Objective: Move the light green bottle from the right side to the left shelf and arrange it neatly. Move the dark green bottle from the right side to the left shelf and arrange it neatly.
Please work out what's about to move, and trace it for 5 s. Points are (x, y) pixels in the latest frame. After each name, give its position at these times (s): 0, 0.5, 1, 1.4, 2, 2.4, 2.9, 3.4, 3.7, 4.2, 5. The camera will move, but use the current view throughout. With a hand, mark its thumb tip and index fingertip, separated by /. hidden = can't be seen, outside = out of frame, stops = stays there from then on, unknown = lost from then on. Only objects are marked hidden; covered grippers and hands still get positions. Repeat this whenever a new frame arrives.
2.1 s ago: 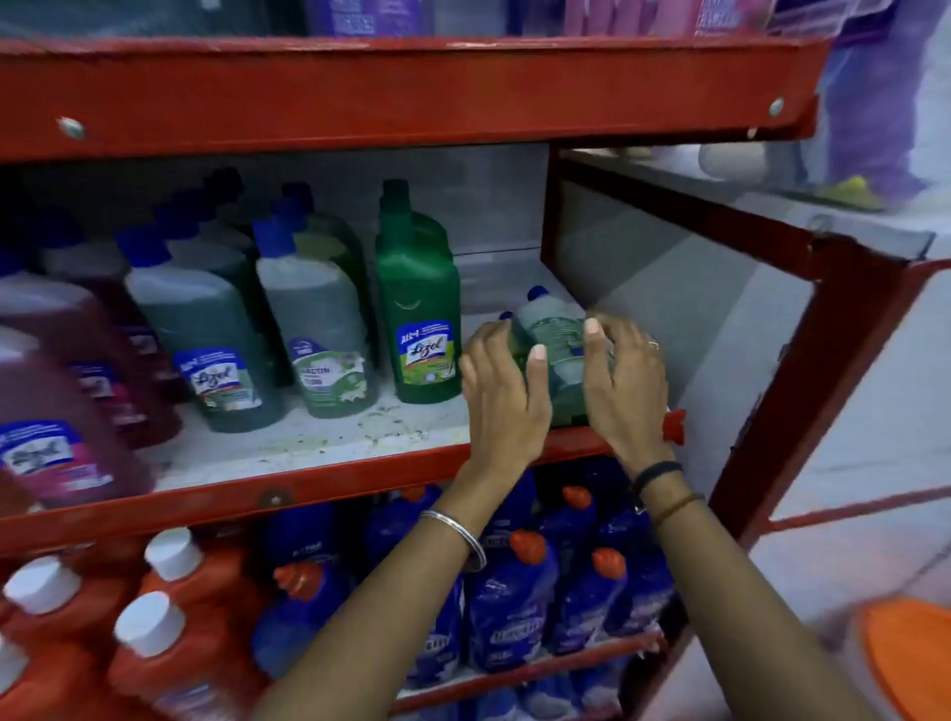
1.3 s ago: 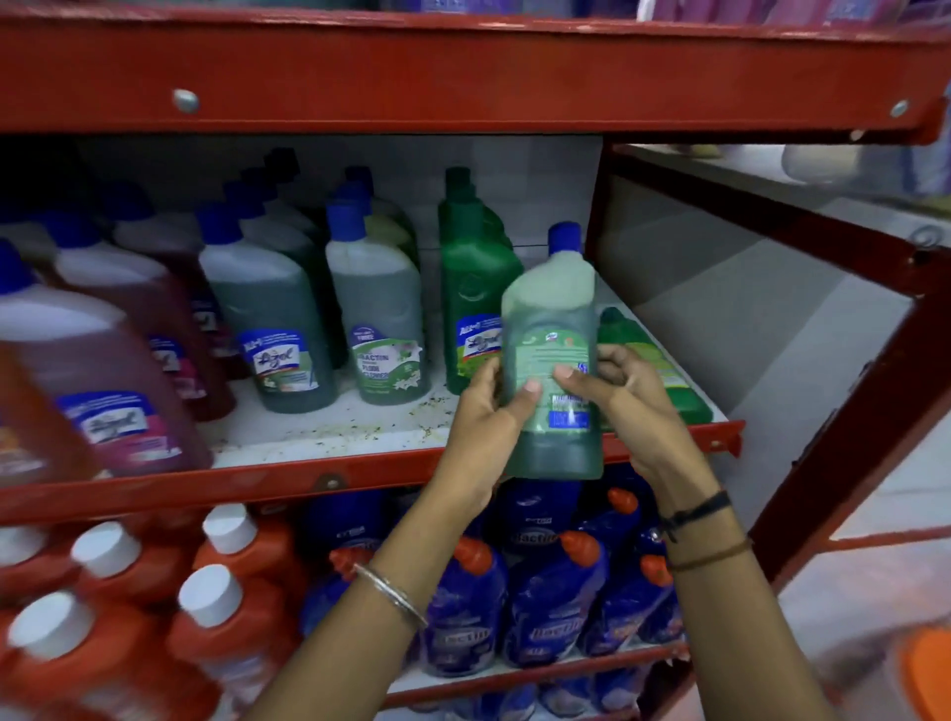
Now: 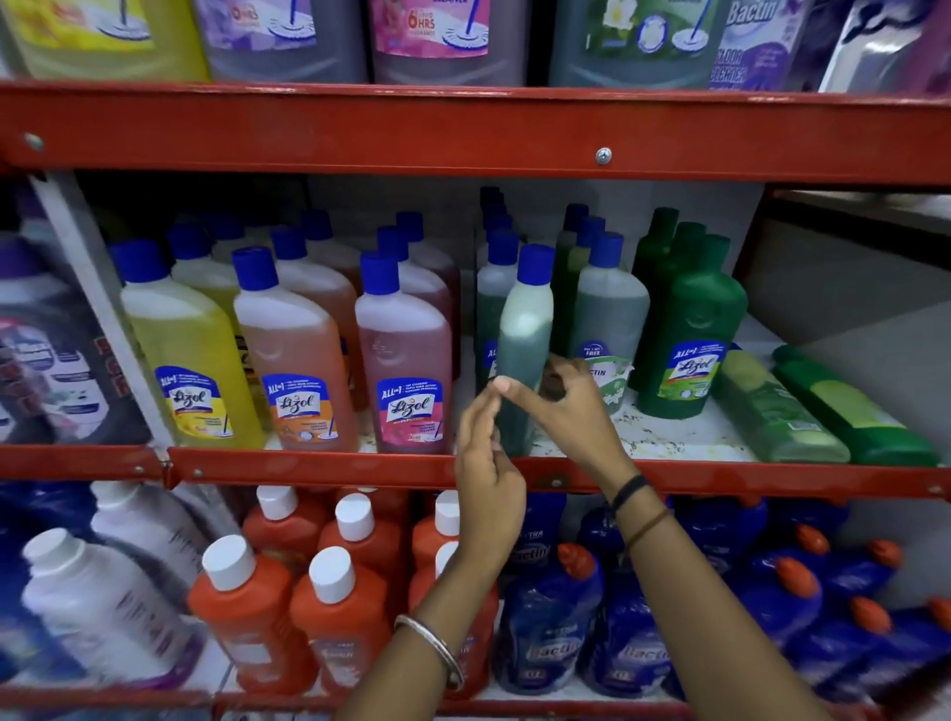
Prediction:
light green Bactin bottle with blue cap: (773, 409) (773, 409) (773, 409) (768, 398) (806, 388) (680, 341) (621, 363) (626, 357) (611, 358) stops
dark green Lizol bottle with green cap: (853, 409) (853, 409) (853, 409) (853, 409) (853, 409) (853, 409) (853, 409) (853, 409) (853, 409) (853, 409) (834, 363)
left hand: (491, 450)/(501, 385) (505, 433)/(471, 365) (552, 426)/(540, 352) (761, 416)/(731, 411) (792, 396)/(780, 397) (658, 389)/(643, 351) (597, 418)/(593, 384) (588, 442)/(601, 387) (591, 439)/(569, 361) (733, 405)/(741, 359) (830, 411)/(770, 341)
right hand: (497, 377)/(513, 361) (527, 387)/(518, 359) (616, 366)/(618, 351) (814, 408)/(819, 413) (810, 371)/(799, 372) (682, 372)/(697, 327) (622, 393)/(652, 368) (614, 380)/(633, 345) (633, 377)/(627, 347) (758, 366)/(760, 358) (833, 370)/(816, 370)

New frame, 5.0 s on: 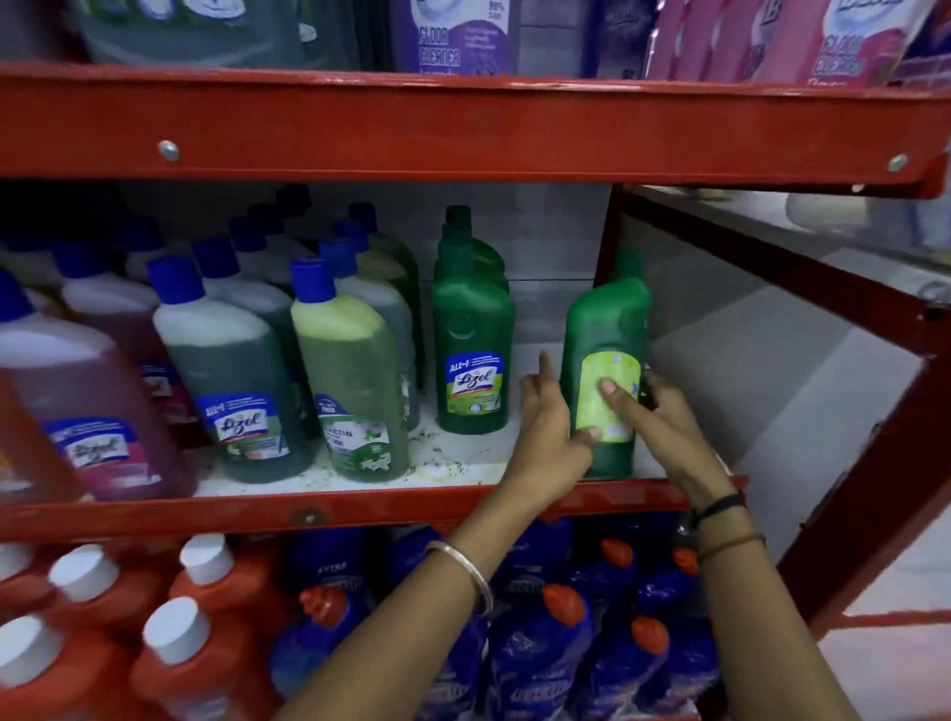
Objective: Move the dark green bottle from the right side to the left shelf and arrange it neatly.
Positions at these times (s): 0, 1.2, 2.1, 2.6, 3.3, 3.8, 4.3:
dark green Lizol bottle with green cap: (606, 372) (502, 375) (476, 379) (476, 383) stops
left hand: (594, 425)/(541, 350) (435, 501)/(469, 432) (438, 472)/(417, 386) (430, 489)/(423, 378) (320, 477)/(292, 397) (321, 512)/(289, 399) (216, 492)/(161, 406)
right hand: (596, 381)/(601, 378) (456, 403)/(498, 388) (496, 394)/(500, 353) (512, 399)/(493, 404) (378, 475)/(400, 414) (391, 446)/(397, 413) (239, 472)/(263, 420)

